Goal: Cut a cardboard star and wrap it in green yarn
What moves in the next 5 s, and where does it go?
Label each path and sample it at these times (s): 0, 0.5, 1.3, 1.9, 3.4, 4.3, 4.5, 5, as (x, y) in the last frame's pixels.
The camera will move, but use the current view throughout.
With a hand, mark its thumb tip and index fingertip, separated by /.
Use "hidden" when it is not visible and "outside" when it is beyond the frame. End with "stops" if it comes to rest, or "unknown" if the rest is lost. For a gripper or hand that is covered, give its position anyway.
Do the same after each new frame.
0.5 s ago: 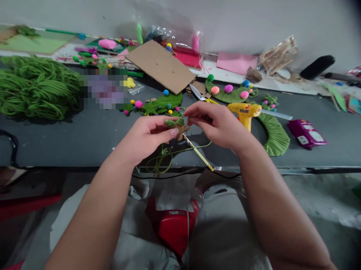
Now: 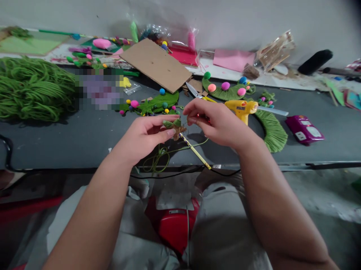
small cardboard star partly wrapped in green yarn: (175, 127) (177, 129) (173, 120) (175, 126) (167, 119) (179, 133) (176, 128) (173, 120)
left hand: (180, 132)/(182, 120) (181, 135)/(181, 125) (181, 127)/(176, 121) (179, 133)/(177, 123) (170, 122)/(161, 115) (185, 137)/(180, 130) (184, 131)/(178, 124) (175, 121)/(170, 115)
right hand: (197, 122)/(185, 118) (191, 124)/(181, 117) (181, 117)/(179, 113) (187, 113)/(185, 109) (189, 131)/(176, 129) (184, 123)/(188, 130) (183, 129)/(182, 134) (193, 134)/(184, 137)

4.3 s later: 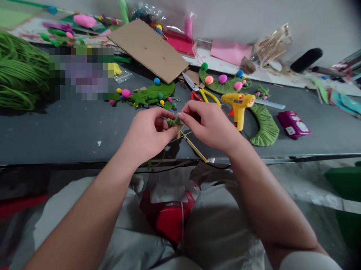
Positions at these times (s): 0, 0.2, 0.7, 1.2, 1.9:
small cardboard star partly wrapped in green yarn: (175, 125) (173, 120) (169, 111) (179, 129) (169, 119)
loose strand of green yarn: (162, 153) (163, 149) (156, 148) (158, 154) (157, 150)
left hand: (182, 129)/(176, 123) (181, 123)/(175, 116) (172, 112)/(166, 105) (183, 132)/(180, 126) (175, 118)/(171, 114)
right hand: (181, 114)/(185, 122) (181, 121)/(179, 126) (191, 126)/(181, 129) (187, 124)/(182, 127) (188, 131)/(181, 134)

